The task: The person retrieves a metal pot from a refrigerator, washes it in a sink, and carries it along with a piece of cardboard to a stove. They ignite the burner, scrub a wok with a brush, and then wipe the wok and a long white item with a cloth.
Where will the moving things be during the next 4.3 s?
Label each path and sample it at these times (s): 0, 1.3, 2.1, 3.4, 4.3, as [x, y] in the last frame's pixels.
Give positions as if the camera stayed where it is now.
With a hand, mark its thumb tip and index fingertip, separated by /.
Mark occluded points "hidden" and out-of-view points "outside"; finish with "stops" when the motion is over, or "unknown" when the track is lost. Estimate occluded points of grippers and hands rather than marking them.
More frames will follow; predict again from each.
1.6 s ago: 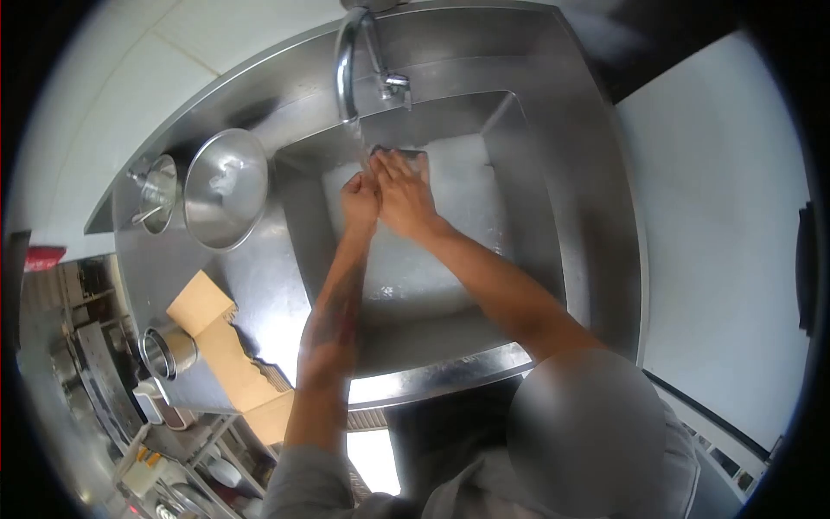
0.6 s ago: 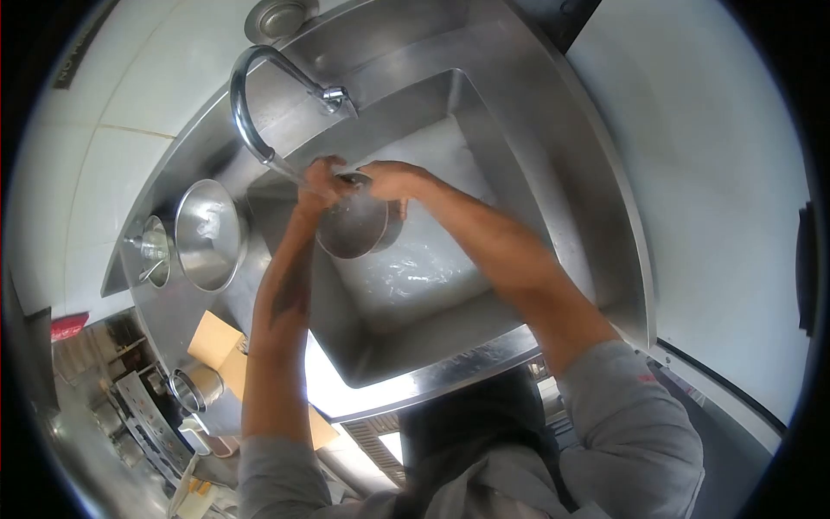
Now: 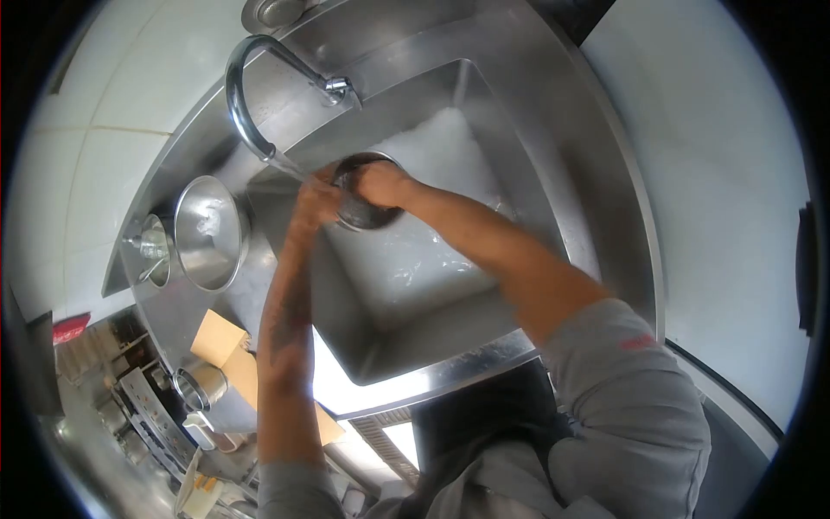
small steel pot: [368, 192] [358, 228] outside outside outside
torn cardboard sheet: [240, 370] [240, 370] [266, 428] outside outside
left hand: [344, 191]/[349, 171] [332, 242]/[332, 241] outside outside outside
right hand: [367, 198]/[370, 196] [343, 106]/[353, 102] [271, 391]/[263, 363] outside outside

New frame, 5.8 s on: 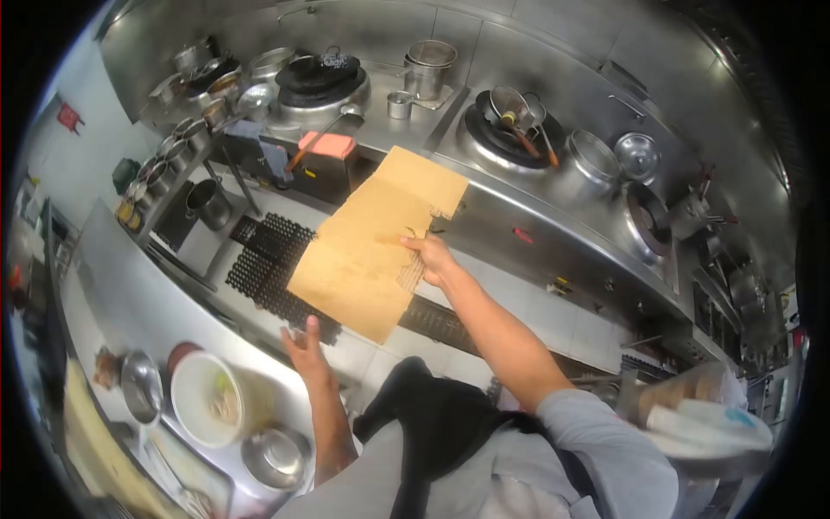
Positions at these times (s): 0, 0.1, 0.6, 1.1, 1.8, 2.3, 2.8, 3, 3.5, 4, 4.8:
torn cardboard sheet: [372, 247] [374, 221] [373, 157] [375, 158] [394, 142] [402, 136] [400, 136] [401, 132] [405, 140] [396, 126] [396, 126]
foil-covered mat: [438, 100] [438, 100] [438, 100] [438, 100] [438, 100] [430, 93] [422, 97] [422, 96] [427, 91] [428, 97] [425, 82]
left hand: [311, 322]/[285, 325] [308, 269]/[293, 272] [367, 130]/[362, 130] [373, 122]/[367, 120] [379, 109]/[379, 105] [399, 95]/[395, 102] [403, 96]/[392, 103] [405, 95]/[394, 100] [398, 102]/[396, 105] [393, 85]/[390, 84] [401, 129]/[399, 118]
right hand: [401, 240]/[397, 230] [404, 210]/[399, 203] [423, 130]/[424, 135] [415, 93]/[412, 92] [415, 96]/[411, 94] [442, 96]/[447, 102] [437, 93]/[436, 95] [439, 93]/[438, 94] [441, 87]/[441, 88] [441, 98]/[448, 102] [435, 58]/[435, 65]

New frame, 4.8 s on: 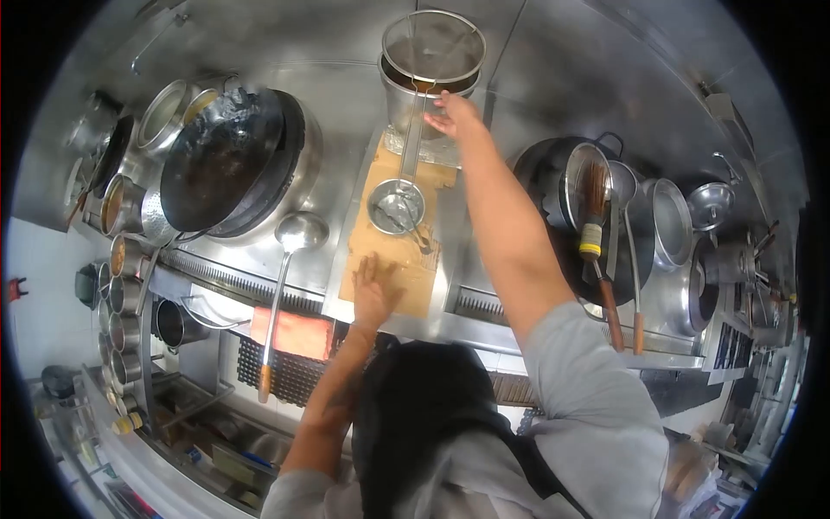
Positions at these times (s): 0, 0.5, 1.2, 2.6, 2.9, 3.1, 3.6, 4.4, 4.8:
large steel oil pot: [427, 99] [426, 106] [424, 127] [423, 120] stops
long-handled mesh strainer: [433, 47] [429, 57] [431, 79] stops
off-white cloth: hidden hidden hidden outside outside outside outside [171, 485] [122, 383]
left hand: [403, 292]/[394, 264] [403, 292]/[393, 263] [402, 274]/[393, 252] [314, 476]/[314, 473] outside outside outside [178, 489]/[171, 472] [115, 387]/[118, 366]
right hand: [442, 88]/[441, 98] [440, 110]/[441, 112] [429, 141]/[426, 146] [269, 514]/[247, 497] outside outside outside [178, 484]/[162, 467] [116, 380]/[120, 367]

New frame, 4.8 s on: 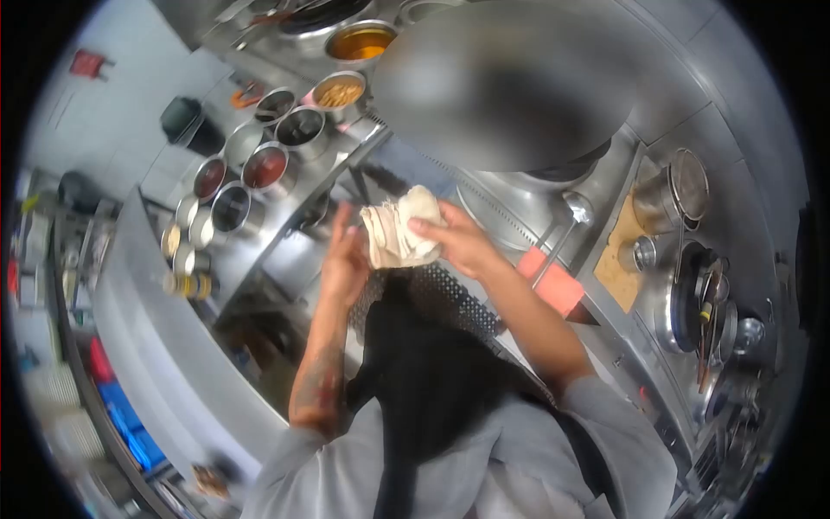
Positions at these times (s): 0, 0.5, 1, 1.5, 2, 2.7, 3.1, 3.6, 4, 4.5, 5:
off-white cloth: [401, 230] [416, 164] [414, 171] hidden hidden hidden hidden hidden hidden hidden hidden
white plastic bucket: outside outside outside outside outside [505, 456] [528, 478] [559, 511] [519, 510] [530, 511] [530, 512]
round brown lid: outside outside outside outside [344, 514] outside outside [563, 518] [524, 518] [533, 517] [535, 518]
left hand: [363, 227]/[368, 202] [426, 143]/[412, 159] [413, 159]/[400, 152] [528, 222]/[534, 214] outside [523, 453]/[523, 447] [551, 477]/[555, 473] [578, 518]/[582, 511] [573, 493]/[582, 487] [570, 422]/[569, 409] [542, 405]/[543, 396]
right hand: [413, 220]/[407, 207] [468, 225]/[471, 206] [477, 339]/[487, 337] [408, 495]/[406, 493] [342, 502]/[342, 506] outside outside outside outside/[515, 518] outside/[532, 516] [561, 479]/[561, 474]

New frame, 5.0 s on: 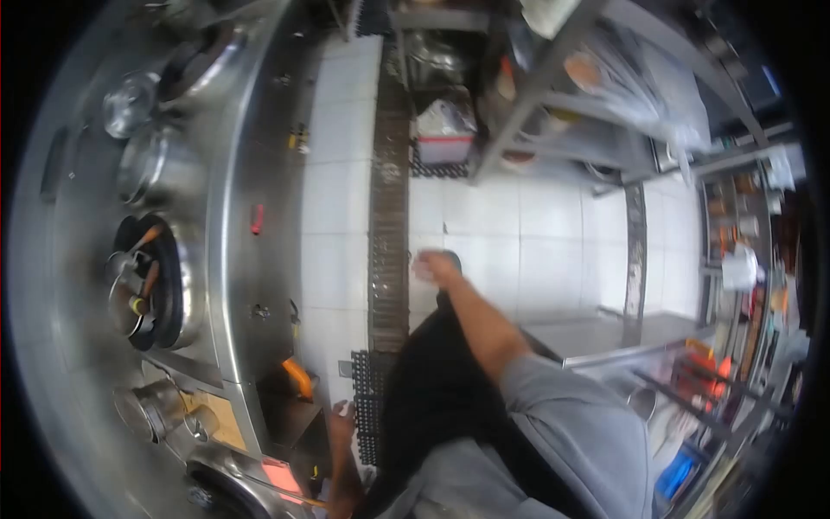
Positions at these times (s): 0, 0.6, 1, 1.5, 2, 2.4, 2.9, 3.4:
black wok: [227, 497] [227, 497] [227, 497] [227, 497] [221, 504] [203, 510] outside hidden
left hand: [353, 405]/[347, 402] [343, 416]/[346, 414] [337, 417]/[334, 418] outside outside outside outside unknown
right hand: [425, 255]/[420, 254] [507, 174]/[516, 155] [409, 282]/[406, 272] [305, 487]/[297, 480] outside outside outside unknown

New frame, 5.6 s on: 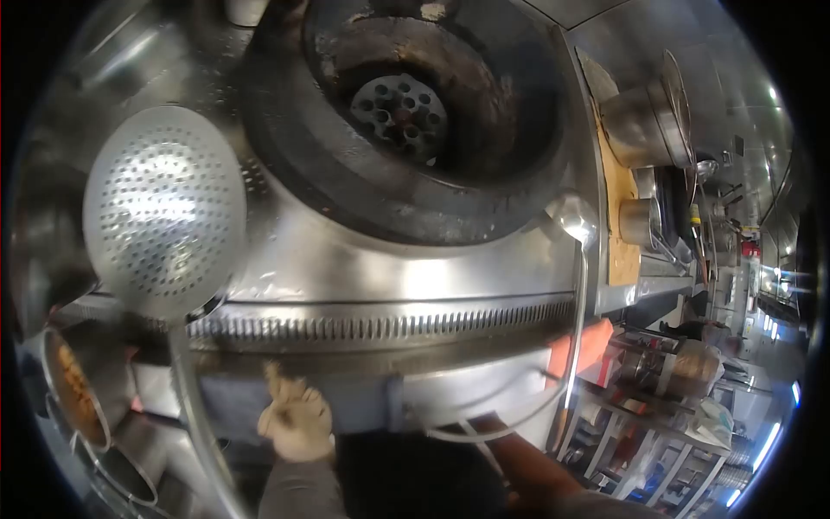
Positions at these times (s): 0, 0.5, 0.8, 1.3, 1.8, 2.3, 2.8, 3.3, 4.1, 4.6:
black wok: hidden outside outside outside outside outside outside outside outside [574, 106]
red utility lighter: hidden [633, 228] [485, 118] [467, 116] [470, 112] [473, 123] [475, 119] [580, 118] [454, 384] [470, 434]
left hand: [272, 395]/[267, 358] [295, 379]/[290, 352] [300, 375]/[295, 355] [291, 360]/[287, 343] [322, 375]/[317, 359] [317, 376]/[311, 360] [322, 378]/[319, 362] outside/[452, 511] [753, 202]/[740, 175] [683, 394]/[729, 352]
right hand: [450, 401]/[457, 385] [625, 258]/[612, 200] [488, 119]/[493, 111] [472, 123]/[476, 115] [473, 117]/[478, 108] [480, 127]/[484, 115] [480, 123]/[482, 116] [560, 143]/[560, 125] [457, 395]/[460, 380] [478, 430]/[483, 411]

